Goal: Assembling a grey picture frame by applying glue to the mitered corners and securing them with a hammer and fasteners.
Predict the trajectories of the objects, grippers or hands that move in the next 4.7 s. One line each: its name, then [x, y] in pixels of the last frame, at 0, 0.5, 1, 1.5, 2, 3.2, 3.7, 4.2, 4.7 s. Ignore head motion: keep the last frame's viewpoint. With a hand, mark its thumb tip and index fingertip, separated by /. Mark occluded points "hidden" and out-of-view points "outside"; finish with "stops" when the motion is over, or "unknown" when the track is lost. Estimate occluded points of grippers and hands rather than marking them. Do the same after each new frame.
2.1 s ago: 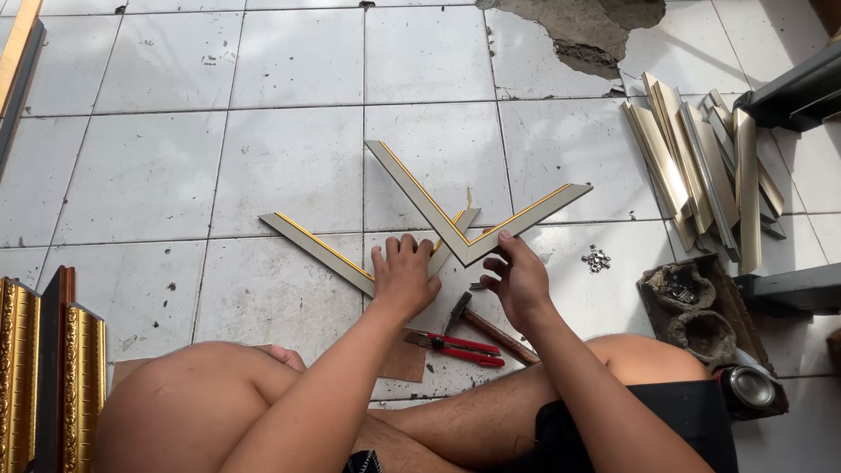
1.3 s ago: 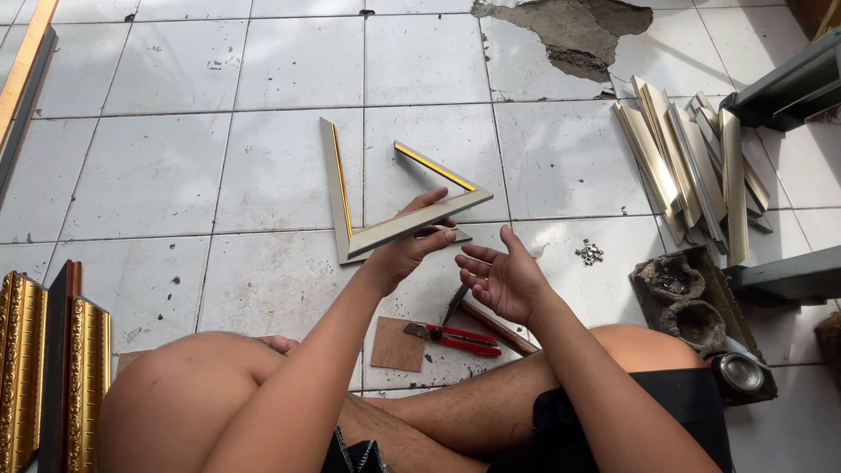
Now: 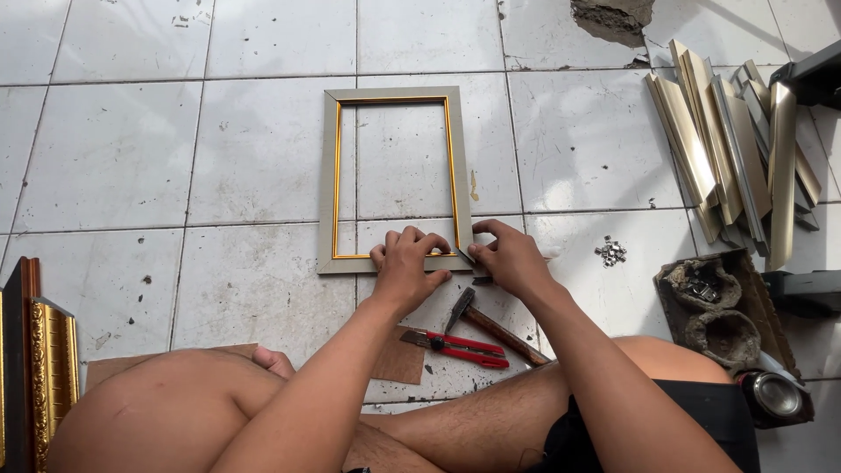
left hand: [443, 275]/[445, 252] [447, 271]/[446, 254] [448, 270]/[447, 253] [448, 269]/[445, 254] [448, 271]/[445, 255] [451, 265]/[469, 240] [452, 266]/[467, 247] stops
right hand: [474, 249]/[477, 234] [476, 255]/[481, 254] [471, 249]/[478, 261] [467, 251]/[479, 263] [470, 253]/[477, 264] [479, 265]/[479, 274] [477, 258]/[472, 277] [468, 259]/[476, 279] [581, 228]/[572, 234]

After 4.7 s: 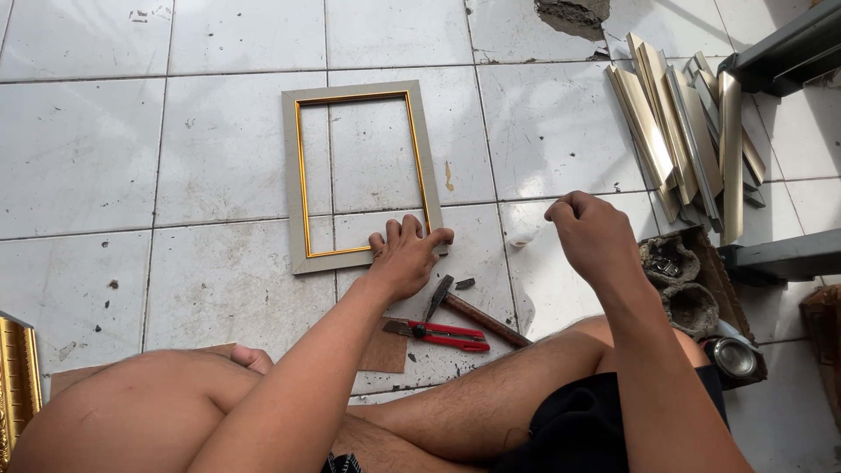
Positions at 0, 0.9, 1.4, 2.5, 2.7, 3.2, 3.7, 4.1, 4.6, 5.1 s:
small white glue bottle: [523, 238] [473, 257] [473, 262] [474, 260] [492, 249] [532, 221] stops
small dark metal strip: [465, 284] [465, 284] [465, 284] [465, 284] [465, 284] [465, 284] [465, 284] [462, 278] [452, 252] [453, 249]
right hand: [563, 215]/[553, 221] [478, 270]/[482, 264] [475, 274]/[480, 269] [470, 270]/[478, 269] [491, 260]/[492, 255] [527, 232]/[530, 213] [520, 259]/[517, 244] [471, 282]/[476, 275] [467, 262]/[464, 249] [464, 259]/[460, 248]

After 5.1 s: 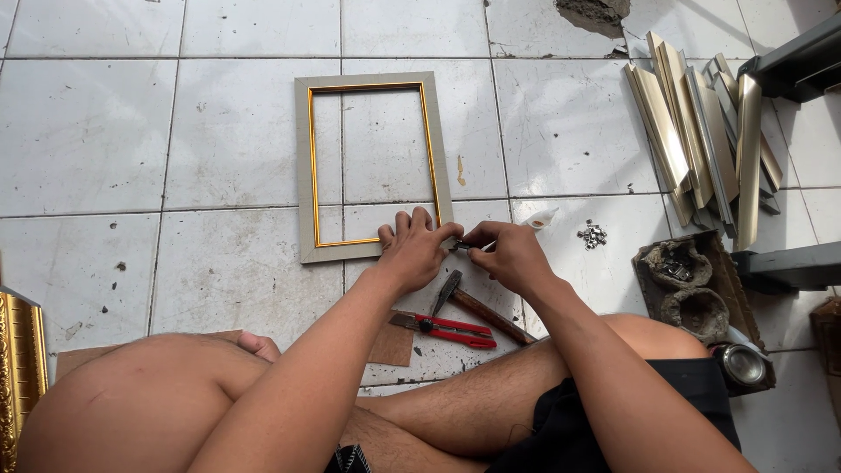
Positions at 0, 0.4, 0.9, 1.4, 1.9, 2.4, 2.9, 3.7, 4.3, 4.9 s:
grey L-shaped frame half with gold trim: [305, 171] [305, 171] [305, 171] [304, 171] [305, 170] [303, 168] [298, 167] [318, 97] [334, 120] [378, 93]
grey L-shaped frame half with gold trim: [440, 158] [439, 158] [440, 158] [439, 158] [441, 158] [439, 157] [435, 162] [418, 180] [353, 245] [311, 199]
small dark metal strip: [464, 244] [463, 246] [460, 248] [460, 247] [471, 285] stops
left hand: [443, 248]/[454, 236] [443, 249]/[454, 237] [443, 249]/[454, 236] [441, 249]/[454, 236] [442, 248]/[453, 239] [443, 249]/[451, 237] [451, 216]/[442, 230] [351, 209]/[345, 215] [293, 171]/[268, 142] [452, 171]/[429, 116]
right hand: [473, 255]/[469, 244] [475, 255]/[473, 246] [471, 257]/[468, 247] [470, 257]/[468, 245] [458, 243]/[471, 251] [468, 255]/[469, 247] [479, 239]/[478, 237] [486, 205]/[475, 236] [482, 201]/[476, 227] [476, 196]/[476, 222]

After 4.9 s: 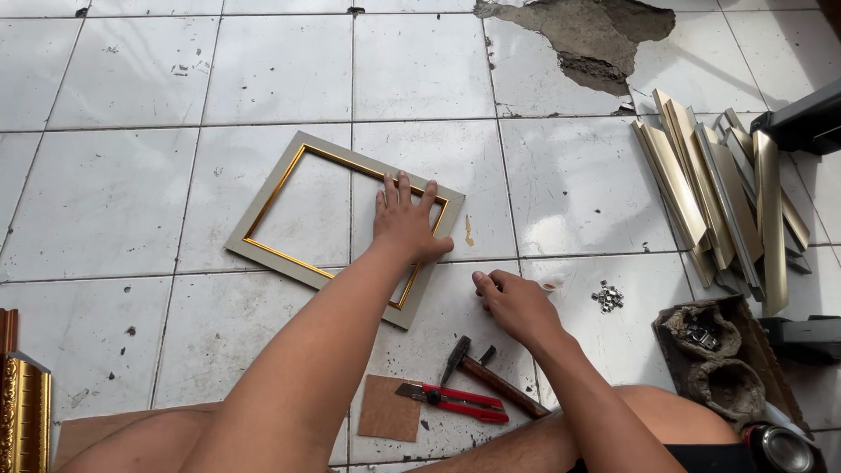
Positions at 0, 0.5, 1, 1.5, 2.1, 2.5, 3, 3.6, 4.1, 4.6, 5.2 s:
grey L-shaped frame half with gold trim: [378, 167] [443, 231] [443, 238] [442, 239] [441, 237] [432, 235] stops
grey L-shaped frame half with gold trim: [313, 276] [310, 243] [307, 250] [308, 251] [306, 251] [299, 259] stops
small white glue bottle: [551, 286] [551, 286] [551, 286] [551, 286] [551, 286] [551, 286] [551, 286] [488, 330] stops
left hand: [456, 241]/[431, 185] [421, 322]/[455, 282] [448, 332]/[437, 317] [453, 332]/[436, 315] [448, 333]/[461, 300] [442, 325]/[454, 296] [442, 325]/[457, 305] stops
right hand: [480, 274]/[482, 297] [481, 294]/[485, 292] [468, 315]/[471, 314] [464, 315]/[471, 317] [465, 328]/[469, 316] [488, 354]/[482, 338] [536, 313]/[564, 277] [480, 348]/[488, 335] [477, 346]/[488, 337] stops

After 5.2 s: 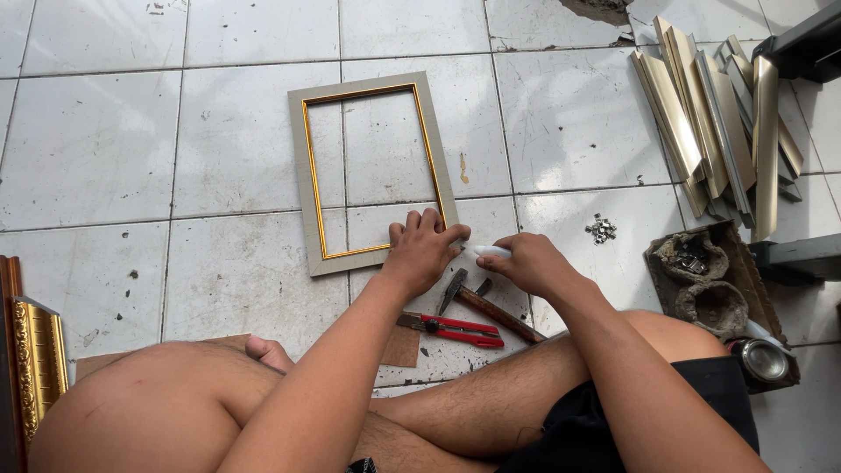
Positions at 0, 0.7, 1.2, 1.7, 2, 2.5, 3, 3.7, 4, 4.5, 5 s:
grey L-shaped frame half with gold trim: [438, 158] [436, 158] [439, 160] [439, 160] [438, 157] [446, 158] [446, 158] [446, 157] [444, 155] [451, 151] [507, 182]
grey L-shaped frame half with gold trim: [306, 183] [307, 184] [310, 183] [310, 183] [308, 182] [314, 172] [314, 173] [315, 172] [311, 170] [317, 165] [342, 156]
small white glue bottle: [491, 251] [534, 207] [541, 211] stops
left hand: [456, 246]/[465, 233] [456, 246]/[464, 232] [456, 246]/[465, 234] [457, 247]/[463, 237] [455, 246]/[462, 235] [457, 248]/[465, 238] [457, 246]/[465, 238] [460, 244]/[461, 242] [465, 245]/[458, 240] [422, 249]/[430, 219] [437, 261]/[460, 229]
right hand: [483, 260]/[493, 258] [523, 212]/[526, 209] [532, 224]/[539, 208] [472, 244]/[480, 259] [474, 253]/[480, 261] [498, 250]/[498, 245] [495, 246]/[496, 247] [493, 233]/[494, 254] [489, 233]/[492, 252] [496, 222]/[495, 226] [491, 216]/[468, 226]

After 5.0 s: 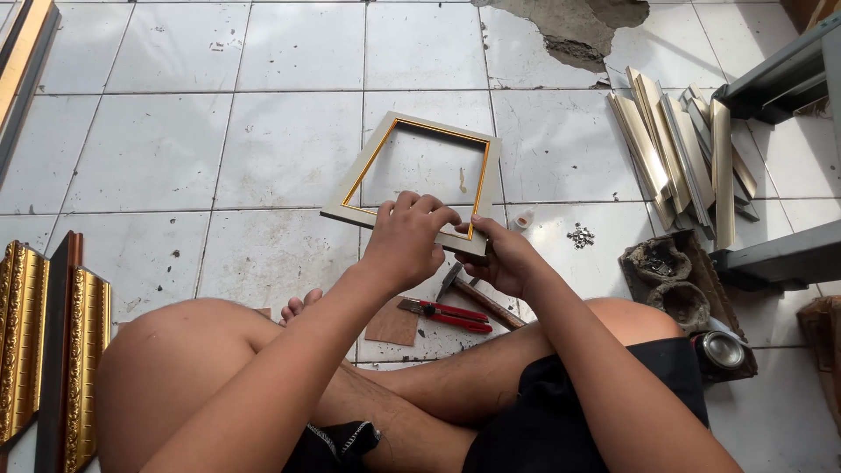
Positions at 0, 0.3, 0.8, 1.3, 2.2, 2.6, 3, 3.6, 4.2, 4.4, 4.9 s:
grey L-shaped frame half with gold trim: [489, 188] [493, 199] [534, 187] [553, 187] [361, 330] [358, 344] stops
grey L-shaped frame half with gold trim: [360, 162] [370, 158] [418, 92] [437, 78] [296, 87] [225, 178] [215, 184] [214, 182] stops
small white glue bottle: [523, 219] [523, 219] [523, 219] [523, 219] [523, 219] [503, 233] [479, 261] [480, 258] [479, 257] [480, 257] [486, 254]
left hand: [431, 246]/[450, 222] [426, 242]/[409, 250] [416, 247]/[378, 217] [489, 269]/[425, 203] [456, 288]/[441, 254] [459, 276]/[429, 244] stops
right hand: [476, 216]/[459, 229] [475, 225]/[456, 225] [458, 244]/[453, 228] [442, 269]/[441, 252] [512, 238]/[535, 216] [491, 243]/[486, 235] [470, 276]/[466, 262] [470, 273]/[468, 261] [469, 271]/[470, 265] stops

